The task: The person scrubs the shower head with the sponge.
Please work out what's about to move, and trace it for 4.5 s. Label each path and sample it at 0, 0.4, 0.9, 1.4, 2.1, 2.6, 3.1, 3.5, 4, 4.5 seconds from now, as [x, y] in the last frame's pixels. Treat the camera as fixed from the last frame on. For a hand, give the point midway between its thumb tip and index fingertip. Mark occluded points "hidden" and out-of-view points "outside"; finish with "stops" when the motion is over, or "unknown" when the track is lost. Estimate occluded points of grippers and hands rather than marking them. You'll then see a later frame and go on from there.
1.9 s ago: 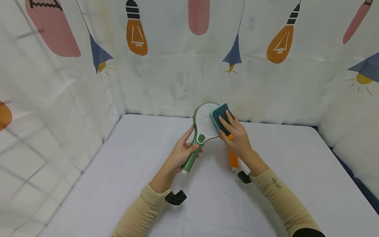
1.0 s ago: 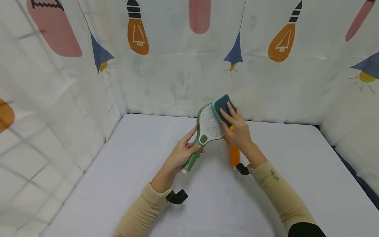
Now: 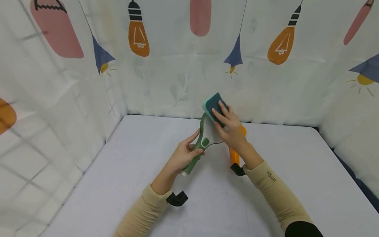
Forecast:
green shower head: [207, 136] [204, 133] [197, 128] [197, 127] [194, 125] [197, 129] [201, 131] [201, 132] [204, 134] [203, 136]
teal sponge: [217, 109] [227, 110] [207, 123] [224, 113] [212, 121] [221, 108] [209, 117] [208, 118] [223, 108] [199, 122]
left hand: [196, 140] [192, 135] [184, 131] [183, 131] [180, 128] [184, 132] [188, 134] [188, 135] [191, 138] [192, 140]
right hand: [208, 117] [218, 116] [201, 135] [216, 121] [207, 133] [214, 114] [202, 126] [200, 127] [215, 113] [193, 132]

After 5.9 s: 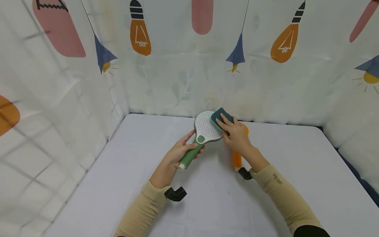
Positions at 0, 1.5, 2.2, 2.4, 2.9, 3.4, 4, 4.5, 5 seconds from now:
teal sponge: [221, 120] [216, 129] [217, 129] [212, 134] [224, 121] [215, 128] [209, 129] [220, 116] [209, 117]
right hand: [214, 125] [211, 138] [211, 139] [207, 145] [218, 128] [211, 136] [206, 137] [215, 122] [202, 125]

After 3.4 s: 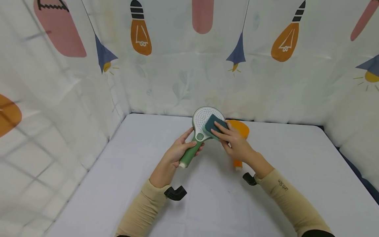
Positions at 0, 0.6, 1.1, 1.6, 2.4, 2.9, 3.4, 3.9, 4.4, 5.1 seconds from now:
green shower head: [202, 132] [202, 133] [203, 133] [205, 134] [205, 135] [198, 130] [197, 129] [194, 131] [189, 130] [186, 128]
teal sponge: [215, 127] [210, 128] [221, 115] [210, 117] [219, 112] [221, 116] [223, 119] [224, 122] [221, 125] [213, 134]
left hand: [189, 134] [189, 135] [190, 136] [192, 137] [193, 138] [186, 132] [186, 134] [191, 138] [188, 136] [178, 128]
right hand: [212, 135] [206, 137] [215, 121] [203, 124] [212, 118] [215, 122] [217, 126] [219, 129] [217, 133] [210, 144]

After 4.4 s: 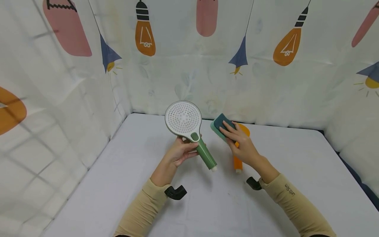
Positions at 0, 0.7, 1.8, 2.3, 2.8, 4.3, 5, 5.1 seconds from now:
green shower head: [191, 131] [188, 129] [189, 128] [183, 127] [179, 126] [184, 129] stops
teal sponge: [223, 126] [215, 136] [208, 134] [201, 135] [206, 140] [204, 136] [207, 139] [205, 136]
left hand: [189, 137] [180, 129] [184, 130] [177, 128] [171, 126] [177, 129] [172, 126] [175, 127]
right hand: [218, 135] [211, 145] [203, 143] [195, 150] [202, 153] [200, 145] [204, 139] [201, 140]

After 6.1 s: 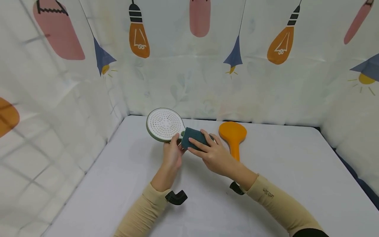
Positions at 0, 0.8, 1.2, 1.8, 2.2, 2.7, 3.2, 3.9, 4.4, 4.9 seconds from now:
green shower head: [178, 131] [180, 131] [174, 127] [179, 129] [170, 126] [185, 132] [174, 126] [180, 129] [177, 127] [163, 122]
teal sponge: [194, 140] [199, 134] [209, 141] [201, 138] [209, 143] [199, 135] [201, 146] [200, 138] [202, 143] [204, 141]
left hand: [170, 132] [172, 132] [166, 128] [170, 129] [162, 127] [178, 132] [165, 127] [172, 129] [169, 128] [155, 123]
right hand: [189, 154] [193, 145] [203, 146] [195, 147] [205, 153] [194, 146] [197, 157] [194, 149] [197, 153] [200, 152]

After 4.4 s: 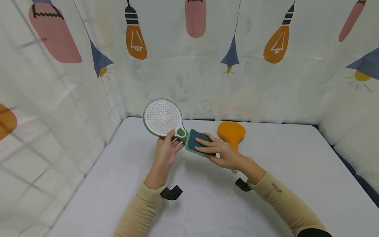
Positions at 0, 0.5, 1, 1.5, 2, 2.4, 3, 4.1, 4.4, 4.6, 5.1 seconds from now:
green shower head: [175, 128] [161, 123] [163, 124] [163, 124] [168, 123] [167, 125] [173, 125] stops
teal sponge: [200, 143] [202, 141] [208, 137] [208, 137] [208, 137] [208, 137] [207, 138] [203, 143] [204, 143] [206, 141] [203, 139]
left hand: [167, 128] [153, 124] [159, 125] [163, 129] [164, 125] [162, 124] [159, 123] [163, 127] [165, 129] [166, 129] [163, 127]
right hand: [195, 153] [198, 152] [204, 148] [204, 148] [205, 147] [205, 148] [204, 149] [199, 155] [199, 154] [201, 154] [197, 152]

